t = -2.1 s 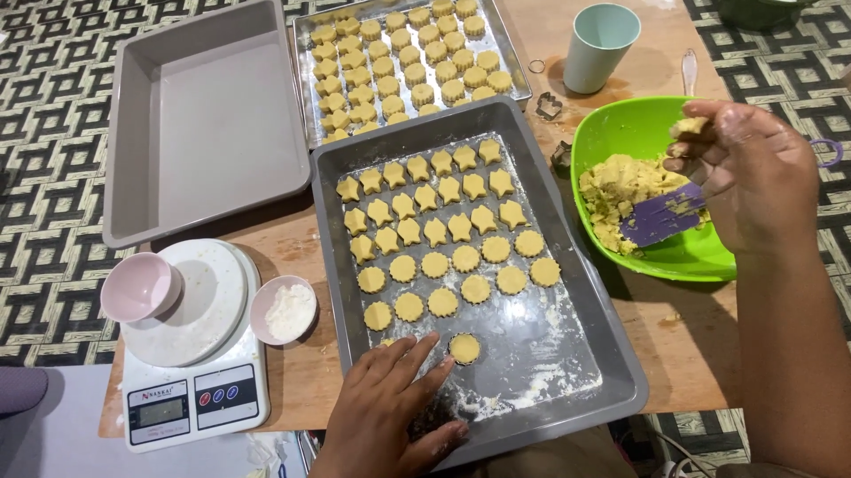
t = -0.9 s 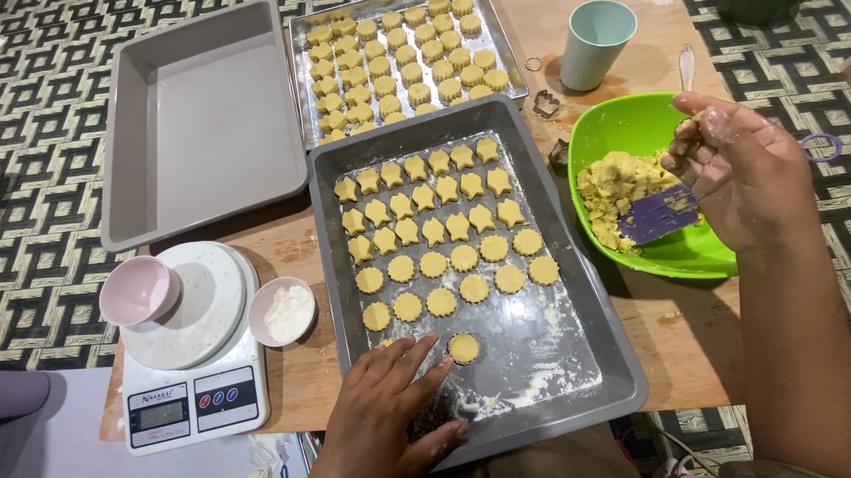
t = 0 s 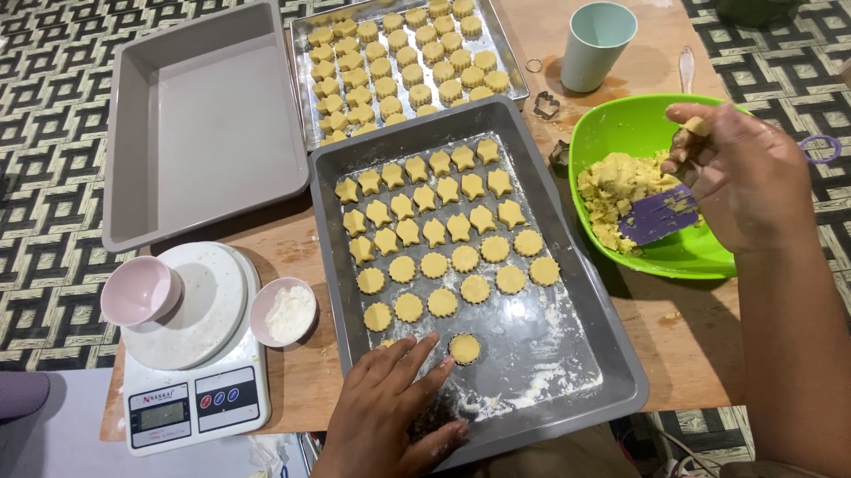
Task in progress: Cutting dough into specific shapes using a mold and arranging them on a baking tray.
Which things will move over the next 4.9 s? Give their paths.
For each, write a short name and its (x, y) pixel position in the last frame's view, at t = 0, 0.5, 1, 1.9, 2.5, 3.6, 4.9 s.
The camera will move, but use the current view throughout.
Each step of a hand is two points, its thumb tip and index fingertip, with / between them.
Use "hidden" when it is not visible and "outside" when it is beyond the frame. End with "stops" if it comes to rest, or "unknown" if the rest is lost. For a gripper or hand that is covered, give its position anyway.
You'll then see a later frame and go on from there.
left hand: (465, 426)/(453, 359) (464, 424)/(453, 358) (465, 425)/(452, 357) (466, 425)/(453, 361) (467, 425)/(456, 359) (428, 276)/(432, 256) (426, 274)/(431, 260)
right hand: (704, 115)/(680, 117) (702, 124)/(686, 115) (780, 90)/(687, 103) (622, 197)/(601, 162) (626, 184)/(620, 165) (645, 159)/(640, 146) (502, 347)/(490, 340)

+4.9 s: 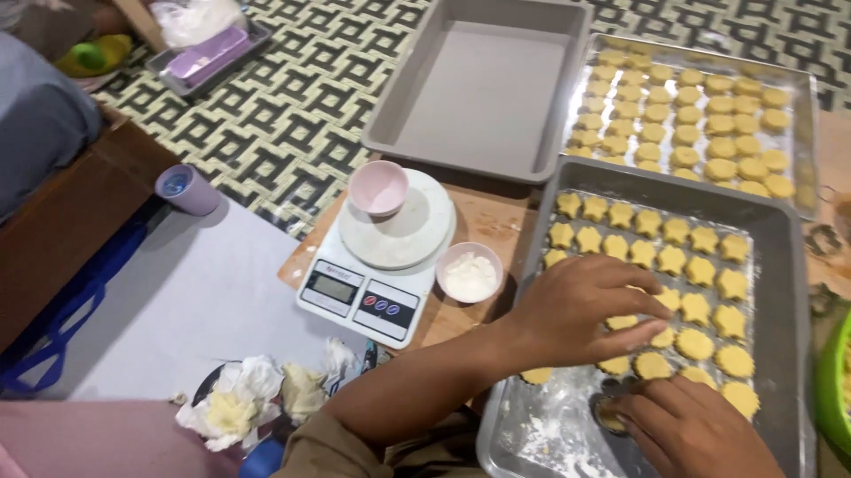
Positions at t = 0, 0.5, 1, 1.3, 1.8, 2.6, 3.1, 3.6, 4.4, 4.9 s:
right hand: (625, 429)/(614, 414) (712, 461)/(622, 404) (677, 459)/(612, 404) (698, 459)/(625, 406) (683, 459)/(620, 410) (607, 434)/(602, 394) (613, 442)/(604, 405) (599, 450)/(591, 403) (603, 440)/(596, 402) (606, 434)/(598, 408)

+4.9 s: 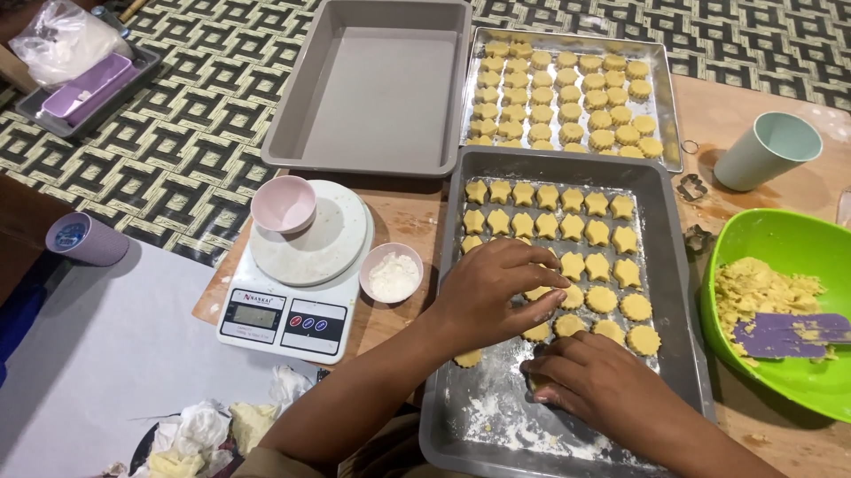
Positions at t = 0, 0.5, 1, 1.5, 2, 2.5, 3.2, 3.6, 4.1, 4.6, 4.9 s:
round fluted cutter filled with dough: (539, 382) (546, 384) (544, 385) (546, 390) (553, 399) (586, 385) (556, 386) (566, 390) (556, 394) stops
small pink bowl of flour: (391, 274) (391, 274) (391, 274) (391, 274) (391, 274) (391, 274) (391, 274) (391, 274) (391, 274) (388, 270) (513, 332)
left hand: (560, 296)/(563, 285) (559, 294)/(564, 280) (561, 295)/(565, 282) (562, 296)/(566, 285) (564, 295)/(568, 285) (567, 297)/(569, 285) (472, 345)/(476, 337) (447, 351)/(452, 341) (410, 313)/(361, 236) (407, 310)/(374, 235) (513, 391)/(516, 274)
right hand: (534, 397)/(526, 375) (530, 400)/(527, 379) (536, 407)/(520, 374) (540, 410)/(525, 378) (547, 418)/(536, 385) (579, 410)/(565, 372) (568, 397)/(547, 366) (559, 414)/(554, 380) (627, 437)/(613, 365) (661, 407)/(627, 359) (618, 389)/(573, 357)

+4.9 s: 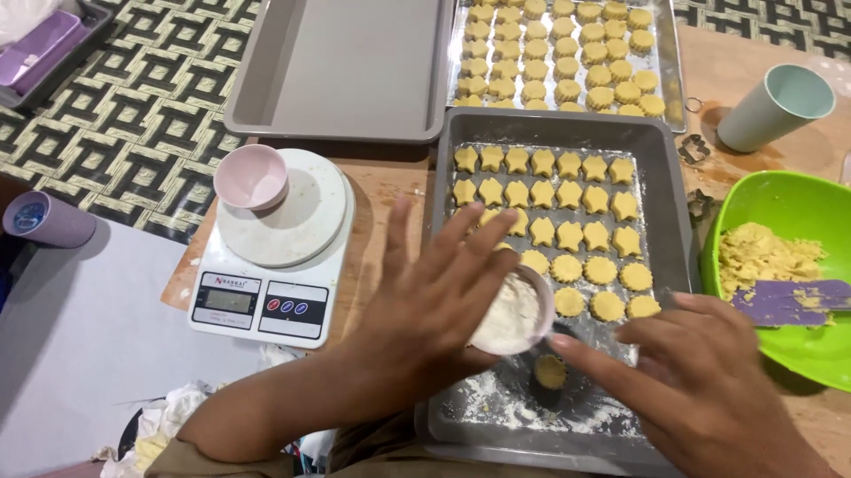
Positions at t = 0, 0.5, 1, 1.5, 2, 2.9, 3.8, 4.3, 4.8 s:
round fluted cutter filled with dough: (551, 372) (551, 372) (558, 359) (550, 366) (532, 374) (550, 360) (548, 360) (563, 334) (563, 334)
small pink bowl of flour: (508, 311) (527, 327) (423, 266) (400, 249) stops
left hand: (508, 371)/(511, 247) (495, 348)/(530, 276) (448, 324)/(413, 224) (424, 277)/(379, 213) (416, 294)/(378, 209) (463, 348)/(469, 332) stops
right hand: (619, 365)/(572, 335) (608, 353)/(554, 347) (548, 377)/(544, 365) (551, 394)/(534, 339) (530, 404)/(512, 360) (548, 392)/(530, 354) (540, 397)/(511, 349) (583, 406)/(559, 343) (555, 381)/(552, 338)

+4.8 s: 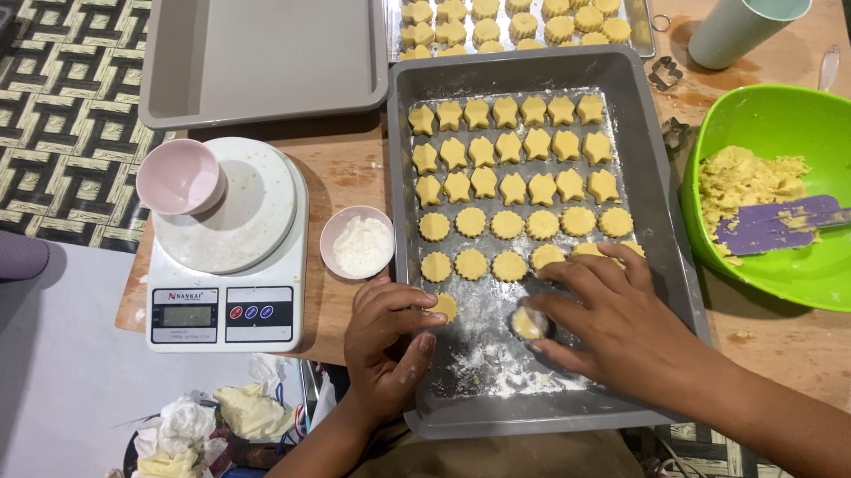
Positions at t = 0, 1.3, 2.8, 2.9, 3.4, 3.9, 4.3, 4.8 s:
right hand: (539, 350)/(532, 306) (546, 376)/(512, 308) (545, 388)/(508, 315) (544, 389)/(507, 316) (544, 382)/(511, 308) (545, 376)/(518, 298) (545, 375)/(515, 305) (545, 382)/(512, 312)

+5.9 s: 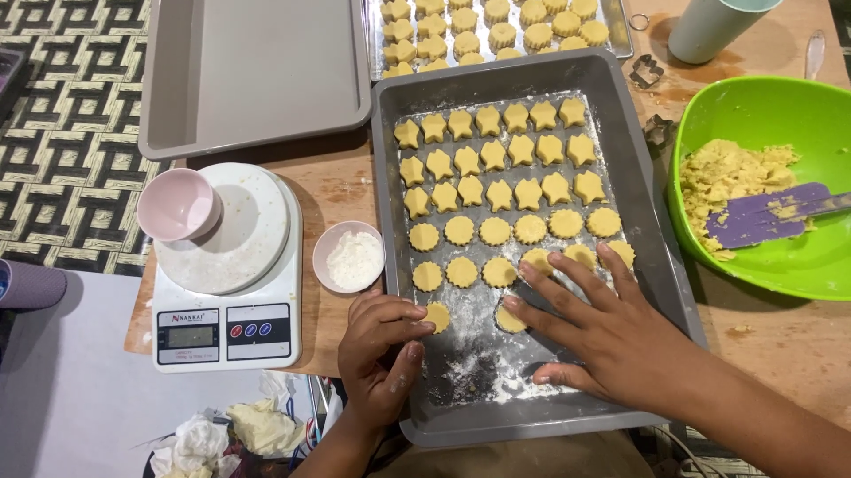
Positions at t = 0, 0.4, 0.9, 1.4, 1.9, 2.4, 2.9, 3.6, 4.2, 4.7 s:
right hand: (536, 378)/(506, 302) (537, 378)/(507, 299) (538, 379)/(507, 306) (539, 377)/(508, 303) (539, 378)/(500, 315) (537, 380)/(496, 326) (606, 297)/(594, 244) (595, 311)/(579, 266) (592, 323)/(570, 281) (591, 326)/(573, 283)

